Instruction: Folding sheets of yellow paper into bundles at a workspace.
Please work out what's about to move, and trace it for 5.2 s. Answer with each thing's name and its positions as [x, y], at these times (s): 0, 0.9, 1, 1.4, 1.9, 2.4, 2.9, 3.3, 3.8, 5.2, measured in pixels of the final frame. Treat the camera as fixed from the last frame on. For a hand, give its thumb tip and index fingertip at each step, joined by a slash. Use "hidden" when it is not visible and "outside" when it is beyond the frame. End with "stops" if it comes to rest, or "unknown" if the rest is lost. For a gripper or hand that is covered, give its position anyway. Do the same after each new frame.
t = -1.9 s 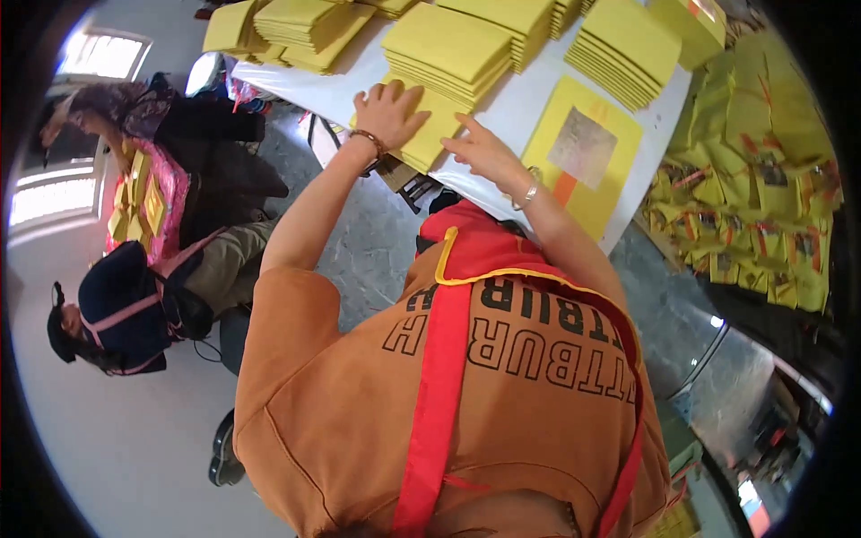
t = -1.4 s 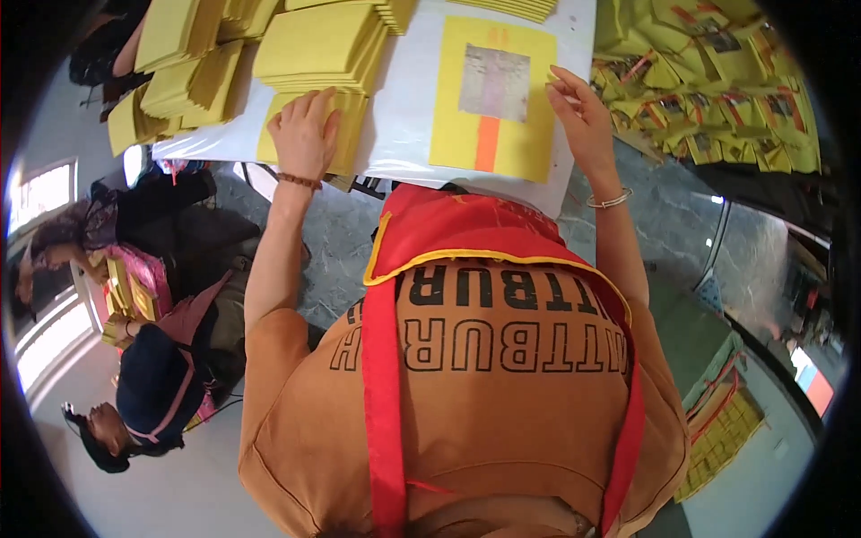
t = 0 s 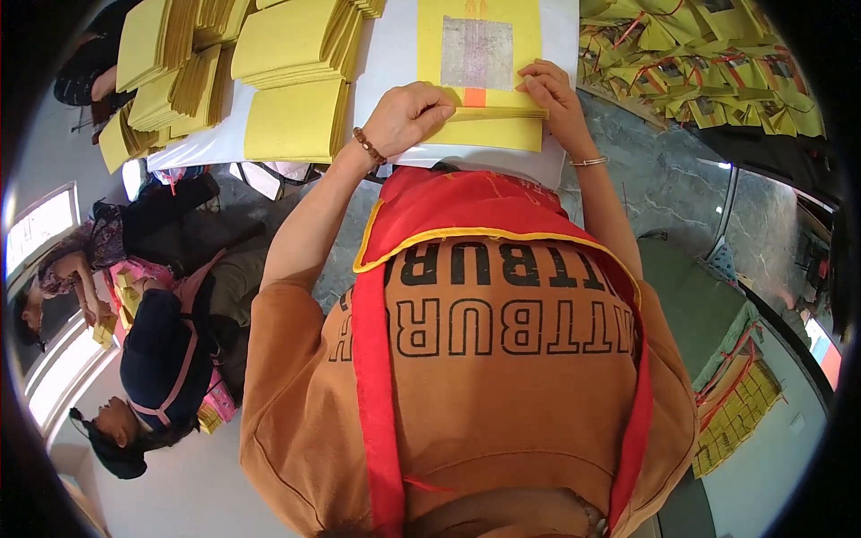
yellow paper bundle with silver foil: [479, 59] [479, 55] [480, 52] [480, 62] [486, 82] [477, 74] [475, 72] [476, 76] stops
left hand: [448, 111]/[445, 106] [434, 95]/[439, 88] [429, 104]/[435, 76] [426, 98]/[440, 68] [433, 118]/[434, 108] [431, 94]/[427, 109] [429, 94]/[431, 102] [427, 92]/[424, 93] [514, 109]/[492, 55] [474, 123]/[459, 60]
right hand: [528, 84]/[519, 89] [520, 98]/[518, 85] [520, 97]/[519, 85] [537, 100]/[529, 84] [528, 121]/[523, 109] [522, 98]/[541, 61] [519, 95]/[520, 87] [518, 94]/[520, 86] [516, 91]/[518, 85] [500, 86]/[505, 50]

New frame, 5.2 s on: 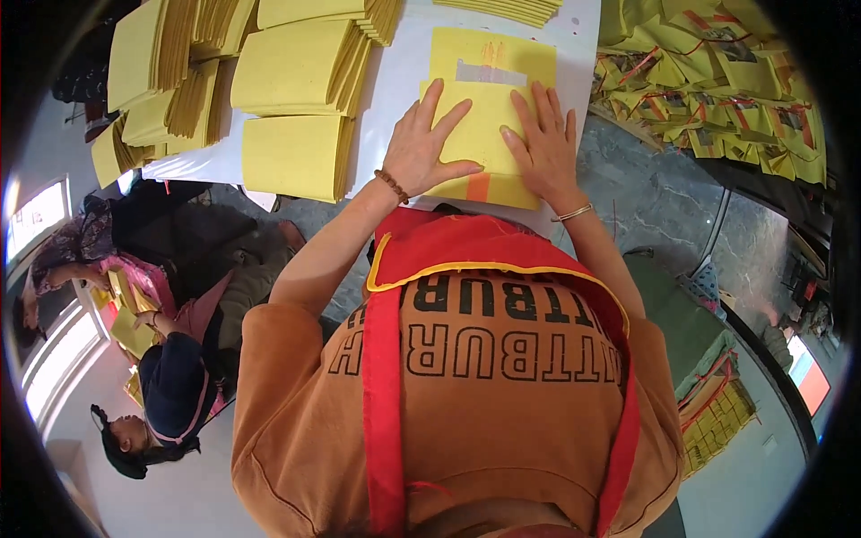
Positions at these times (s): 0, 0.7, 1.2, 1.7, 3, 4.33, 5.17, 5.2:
yellow paper bundle with silver foil: [487, 129] [492, 121] [400, 169] [307, 150] [291, 155] stops
left hand: [476, 171]/[467, 104] [485, 163]/[494, 137] [381, 207]/[390, 178] [291, 177]/[306, 152] [441, 183]/[452, 159] [449, 191]/[455, 178] [448, 156]/[440, 154] [448, 156]/[440, 154]
right hand: [505, 134]/[515, 96] [550, 116]/[565, 82] [445, 161]/[479, 90] [349, 187]/[338, 144] [523, 141]/[525, 128] [539, 131]/[523, 136] stops

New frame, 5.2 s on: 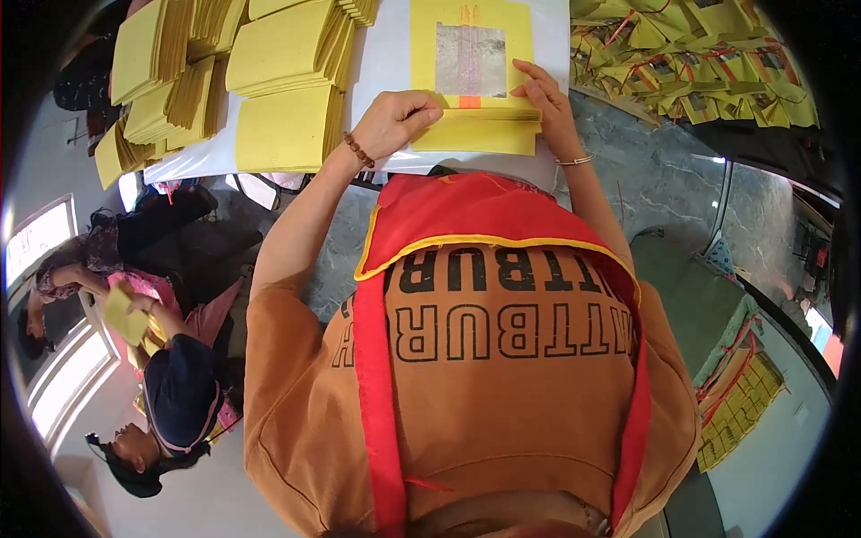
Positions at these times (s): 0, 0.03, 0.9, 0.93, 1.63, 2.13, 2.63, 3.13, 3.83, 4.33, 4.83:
yellow paper bundle with silver foil: [472, 65] [471, 64] [472, 67] [472, 67] [472, 62] [477, 89] [481, 93] [475, 87] stops
left hand: [437, 114]/[430, 116] [437, 114]/[430, 116] [435, 117]/[431, 120] [435, 116]/[432, 119] [425, 119]/[429, 75] [419, 122]/[439, 96] [428, 115]/[420, 115] [425, 103]/[417, 119] [427, 97]/[417, 108] [499, 102]/[484, 52] [488, 118]/[491, 71]
right hand: [528, 84]/[513, 94] [528, 84]/[513, 94] [529, 84]/[512, 94] [529, 84]/[513, 94] [515, 103]/[511, 88] [530, 120]/[523, 103] [523, 129]/[521, 111] [519, 111]/[524, 88] [518, 98]/[524, 78] [516, 98]/[522, 78] [462, 100]/[464, 57]

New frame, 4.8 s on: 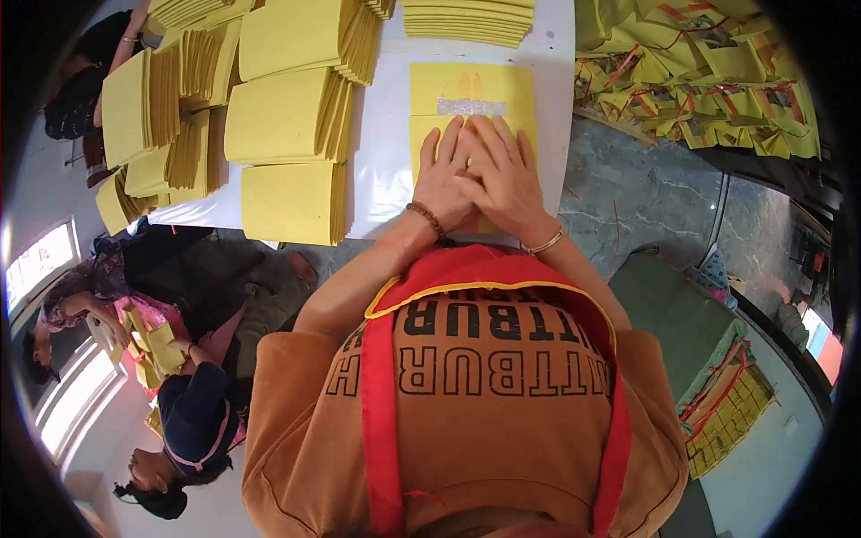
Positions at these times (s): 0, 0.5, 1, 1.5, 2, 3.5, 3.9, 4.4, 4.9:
yellow paper bundle with silver foil: [472, 159] [466, 154] [478, 152] [477, 141] [328, 200] [295, 198] [284, 203] stops
left hand: [487, 184]/[491, 137] [470, 187]/[457, 122] [474, 198]/[473, 140] [480, 177]/[486, 145] [322, 220]/[333, 191] [290, 233]/[288, 194] [398, 233]/[397, 195] [438, 216]/[440, 207] [438, 202]/[432, 198]
right hand: [462, 177]/[465, 132] [458, 167]/[465, 126] [486, 172]/[498, 123] [545, 133]/[554, 105] [486, 157]/[481, 129] [519, 154]/[514, 132] [506, 169]/[506, 156] [512, 166]/[511, 165] [523, 155]/[514, 165]

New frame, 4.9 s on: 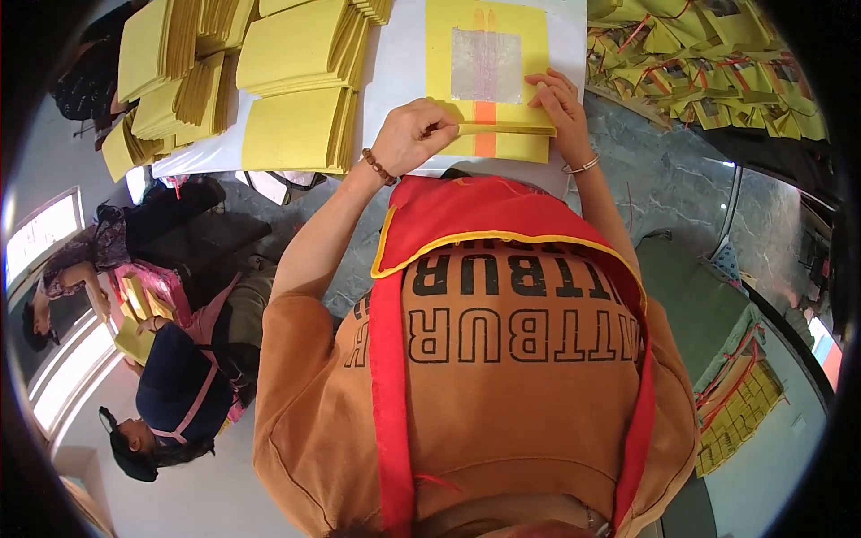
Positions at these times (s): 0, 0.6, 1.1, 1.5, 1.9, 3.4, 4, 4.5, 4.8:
yellow paper bundle with silver foil: [487, 74] [488, 74] [487, 69] [491, 72] [495, 91] [483, 91] stops
left hand: [453, 131]/[447, 129] [443, 110]/[447, 116] [412, 111]/[432, 82] [426, 109]/[447, 88] [440, 122]/[438, 119] [512, 131]/[515, 87] [459, 100]/[456, 64] [476, 127]/[475, 82] [488, 119]/[497, 85]
right hand: [540, 93]/[531, 104] [526, 118]/[524, 91] [527, 113]/[526, 101] [548, 110]/[545, 102] [534, 124]/[532, 110] [516, 97]/[531, 63] [467, 110]/[471, 67] [499, 110]/[508, 66] [548, 78]/[541, 54]

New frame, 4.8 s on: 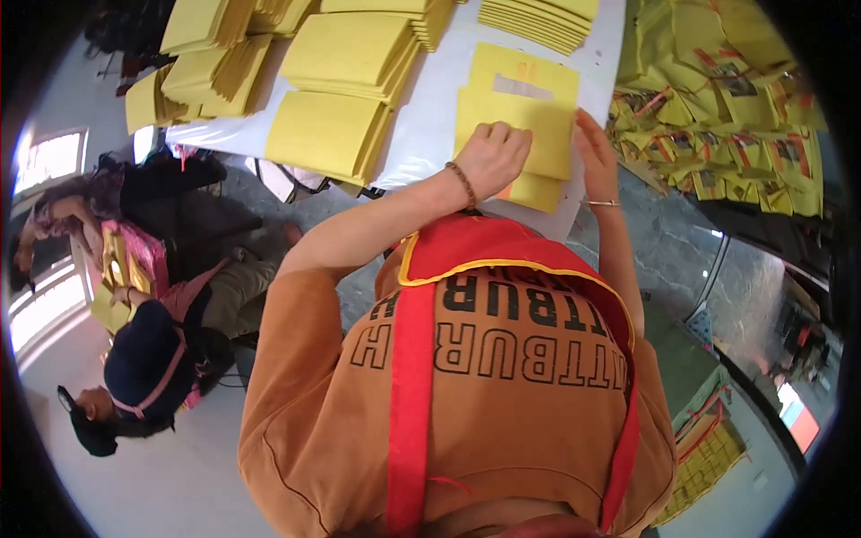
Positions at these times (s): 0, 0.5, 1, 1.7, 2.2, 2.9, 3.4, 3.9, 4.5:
yellow paper bundle with silver foil: [517, 133] [332, 131] [335, 136] [326, 131] [319, 123] stops
left hand: [509, 162]/[524, 133] [306, 153]/[333, 125] [308, 167]/[336, 132] [341, 183]/[345, 122] [463, 195]/[492, 170] [479, 177]/[475, 171] [478, 172]/[473, 169] [479, 165]/[474, 167] [478, 164]/[473, 168]
right hand: [571, 136]/[569, 112] [575, 141]/[575, 126] [565, 142]/[566, 126] [556, 154]/[559, 139] [536, 166]/[540, 163] [552, 155]/[546, 157] [570, 153]/[546, 154] [585, 156]/[546, 153] [591, 159]/[544, 150]

